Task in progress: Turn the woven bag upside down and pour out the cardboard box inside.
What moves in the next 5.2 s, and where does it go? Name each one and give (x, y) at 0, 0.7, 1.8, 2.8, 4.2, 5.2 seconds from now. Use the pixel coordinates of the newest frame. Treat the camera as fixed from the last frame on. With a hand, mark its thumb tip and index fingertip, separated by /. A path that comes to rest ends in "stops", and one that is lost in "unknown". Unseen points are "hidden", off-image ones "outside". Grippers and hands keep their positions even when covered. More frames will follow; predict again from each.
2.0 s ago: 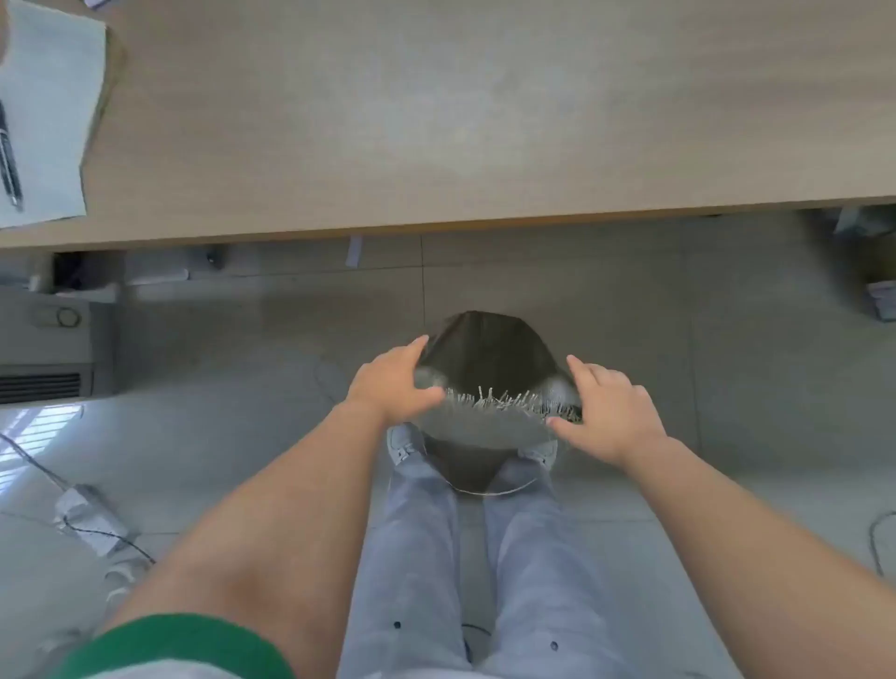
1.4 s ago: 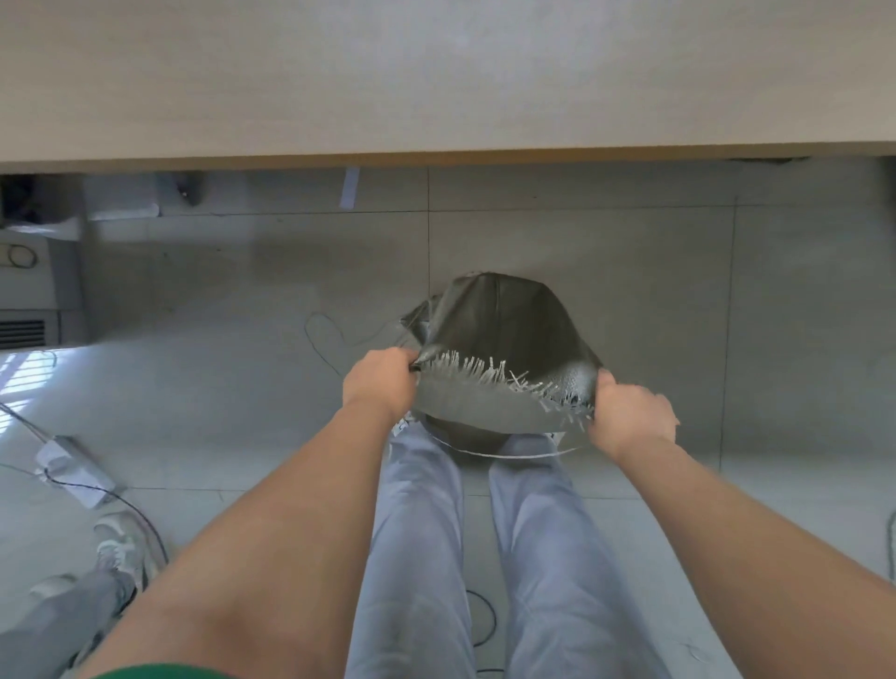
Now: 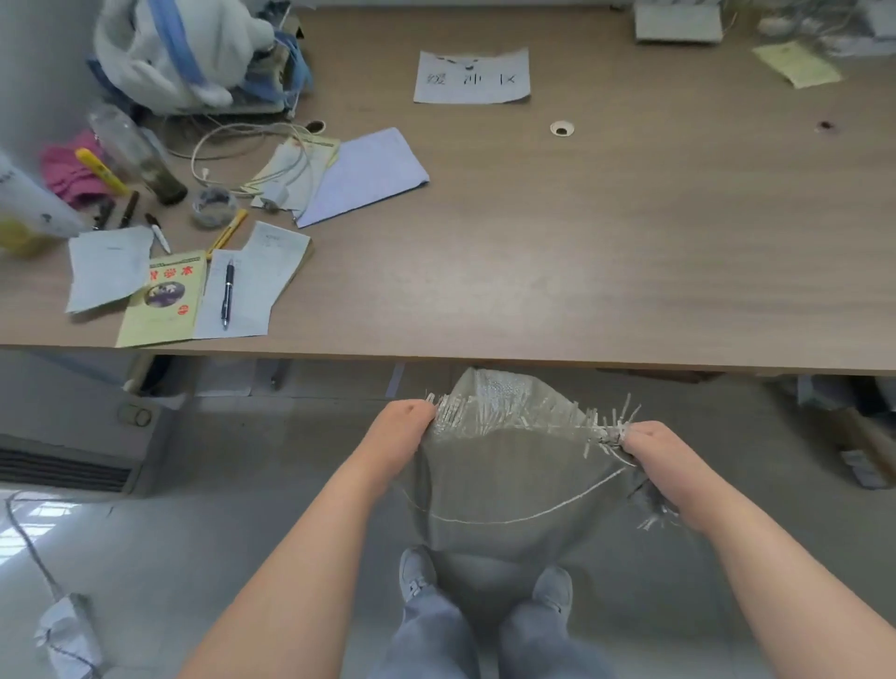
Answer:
gray-green woven bag: (521, 476) (498, 385) outside (578, 57) (494, 107) (500, 109)
left hand: (431, 410)/(411, 418) (347, 146)/(347, 191) outside outside outside/(446, 19) (449, 53)/(450, 61)
right hand: (621, 444)/(639, 452) (694, 120)/(697, 172) outside outside (559, 40)/(556, 51) (554, 92)/(555, 95)

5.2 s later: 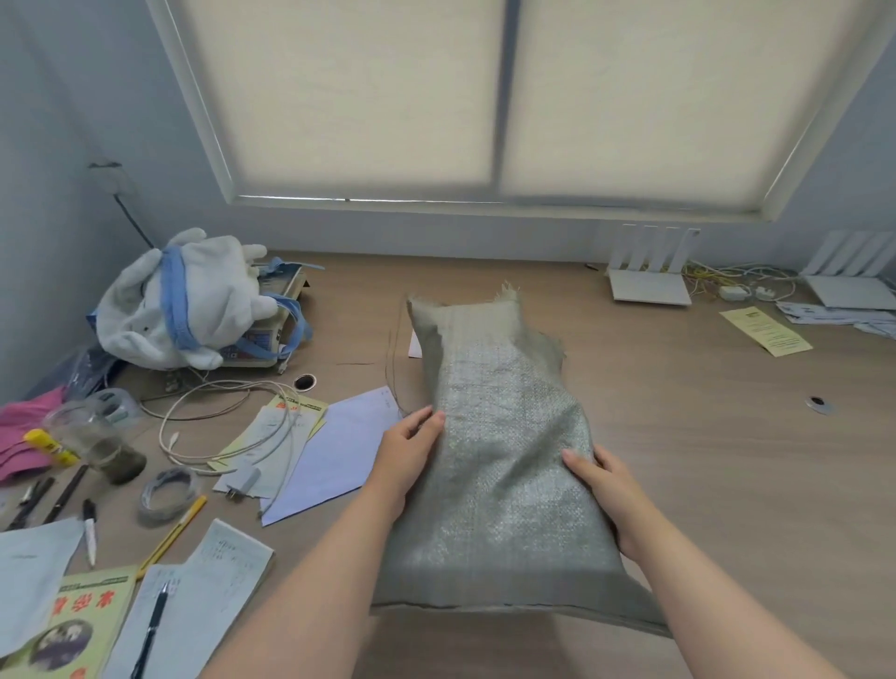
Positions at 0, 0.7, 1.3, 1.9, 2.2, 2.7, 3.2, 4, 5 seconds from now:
gray-green woven bag: (501, 469) (497, 465) (495, 427) (502, 402) (501, 396) (512, 333) (504, 335) (507, 295) (524, 201)
left hand: (447, 420)/(448, 414) (404, 625)/(414, 520) (372, 463)/(389, 449) (377, 427)/(381, 377) (353, 367)/(358, 368) (348, 224)/(362, 226) (312, 245)/(327, 228) (303, 157)/(325, 211) (323, 53)/(301, 49)
right hand: (560, 457)/(558, 445) (585, 611)/(569, 549) (600, 458)/(598, 460) (610, 428)/(640, 375) (636, 369)/(641, 367) (702, 234)/(691, 221) (701, 224)/(690, 236) (663, 211)/(664, 191) (771, 11)/(787, 20)

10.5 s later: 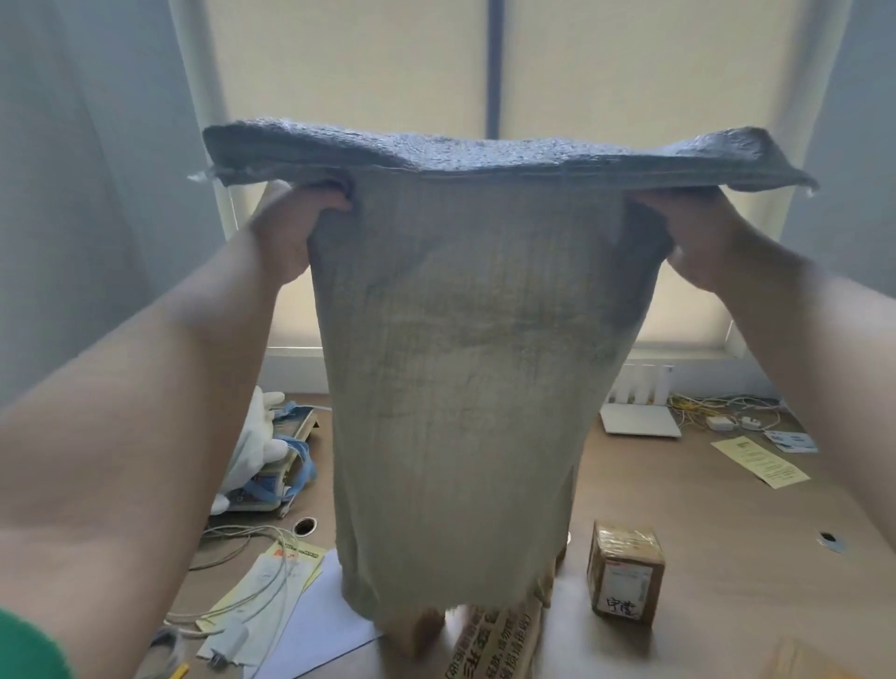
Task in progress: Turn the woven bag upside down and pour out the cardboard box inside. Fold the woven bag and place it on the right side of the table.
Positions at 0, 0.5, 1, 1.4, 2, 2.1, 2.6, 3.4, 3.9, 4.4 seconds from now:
gray-green woven bag: (476, 357) (485, 354) (492, 374) (483, 421) (494, 439) (495, 433) (500, 330) (505, 388) (522, 393) (541, 415)
left hand: (352, 205)/(358, 190) (334, 174)/(346, 193) (309, 183)/(312, 222) (299, 217)/(309, 208) (321, 281)/(332, 258) (322, 270)/(321, 259) (306, 129)/(298, 143) (345, 222)/(348, 240) (335, 258)/(345, 252) (362, 322)/(356, 311)
right hand: (619, 181)/(615, 173) (652, 192)/(645, 195) (666, 174)/(653, 205) (650, 261)/(634, 252) (658, 303)/(639, 269) (658, 293)/(646, 273) (713, 131)/(695, 138) (691, 212)/(679, 202) (680, 216)/(688, 246) (685, 239)/(677, 271)

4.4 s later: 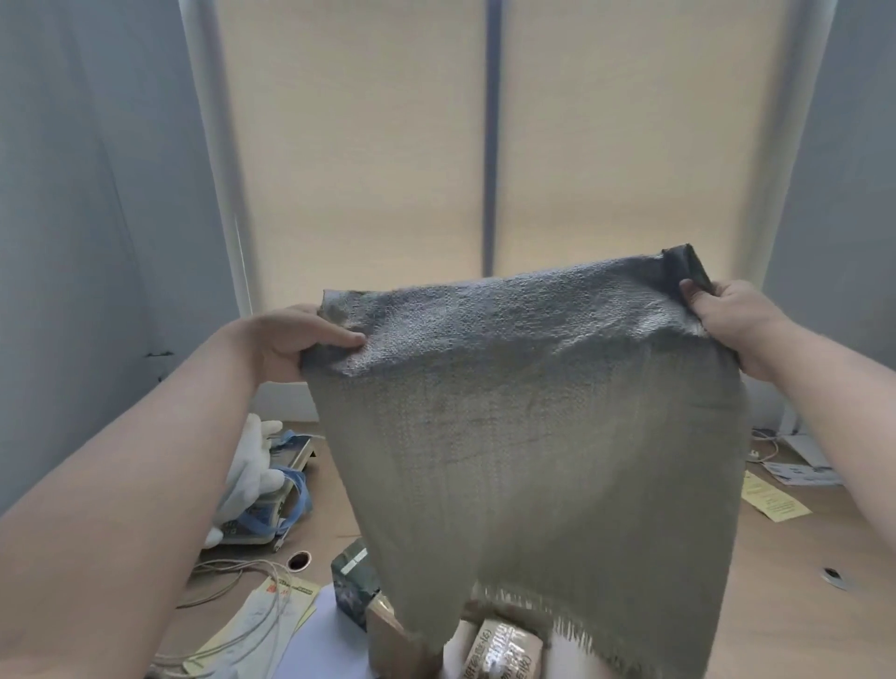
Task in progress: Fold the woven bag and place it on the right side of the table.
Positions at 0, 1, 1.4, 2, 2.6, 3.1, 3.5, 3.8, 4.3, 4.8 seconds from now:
gray-green woven bag: (539, 448) (520, 460) (524, 455) (517, 396) (529, 470) (540, 478) (512, 450) (520, 483) (521, 470) (512, 435)
left hand: (368, 357)/(362, 345) (340, 377)/(345, 319) (356, 381)/(369, 336) (340, 271)/(344, 271) (339, 273)/(343, 292) (361, 342)/(356, 356) (339, 330)/(345, 345) (332, 360)/(344, 350) (338, 363)/(343, 341) (346, 362)/(348, 346)
right hand: (673, 279)/(667, 309) (677, 371)/(648, 336) (680, 354)/(667, 322) (694, 260)/(685, 258) (675, 282)/(670, 286) (685, 302)/(674, 315) (659, 346)/(641, 334) (661, 353)/(669, 321) (669, 371)/(658, 329) (674, 350)/(673, 329)

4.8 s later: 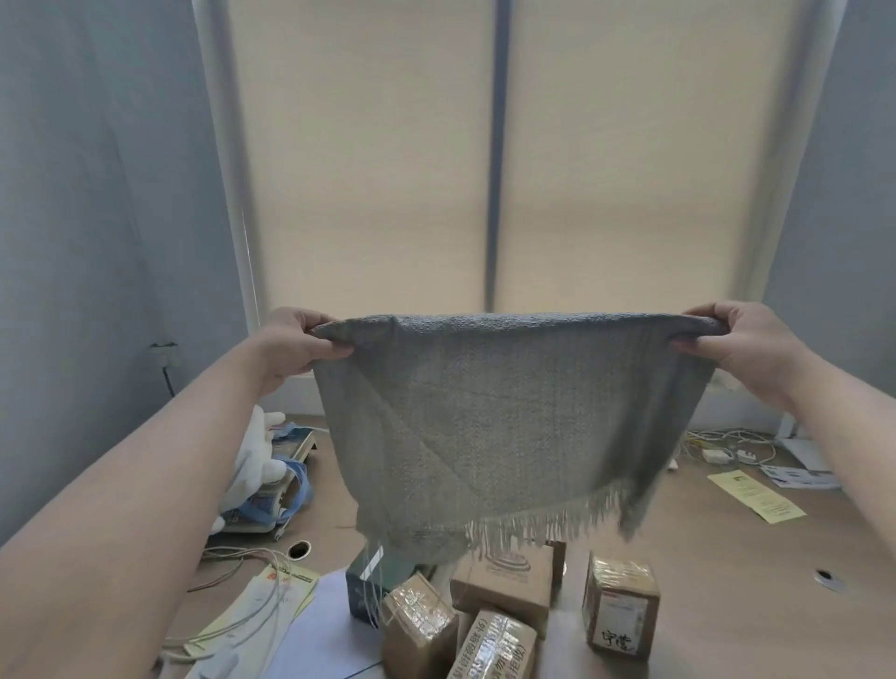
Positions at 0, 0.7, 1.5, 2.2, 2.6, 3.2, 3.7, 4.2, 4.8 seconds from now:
gray-green woven bag: (511, 427) (526, 419) (529, 429) (521, 416) (512, 402) (526, 399) (547, 386) (584, 402) (617, 428)
left hand: (351, 353)/(353, 337) (334, 303)/(343, 302) (351, 370)/(353, 352) (363, 371)/(357, 365) (359, 386)/(363, 373) (345, 377)/(363, 370) (380, 391)/(382, 377) (416, 398)/(384, 373) (465, 402)/(462, 393)
right hand: (671, 348)/(671, 327) (706, 321)/(683, 332) (680, 375)/(685, 363) (670, 404)/(657, 371) (680, 385)/(681, 391) (715, 384)/(676, 373) (710, 415)/(698, 379) (748, 410)/(762, 386) (781, 431)/(783, 416)

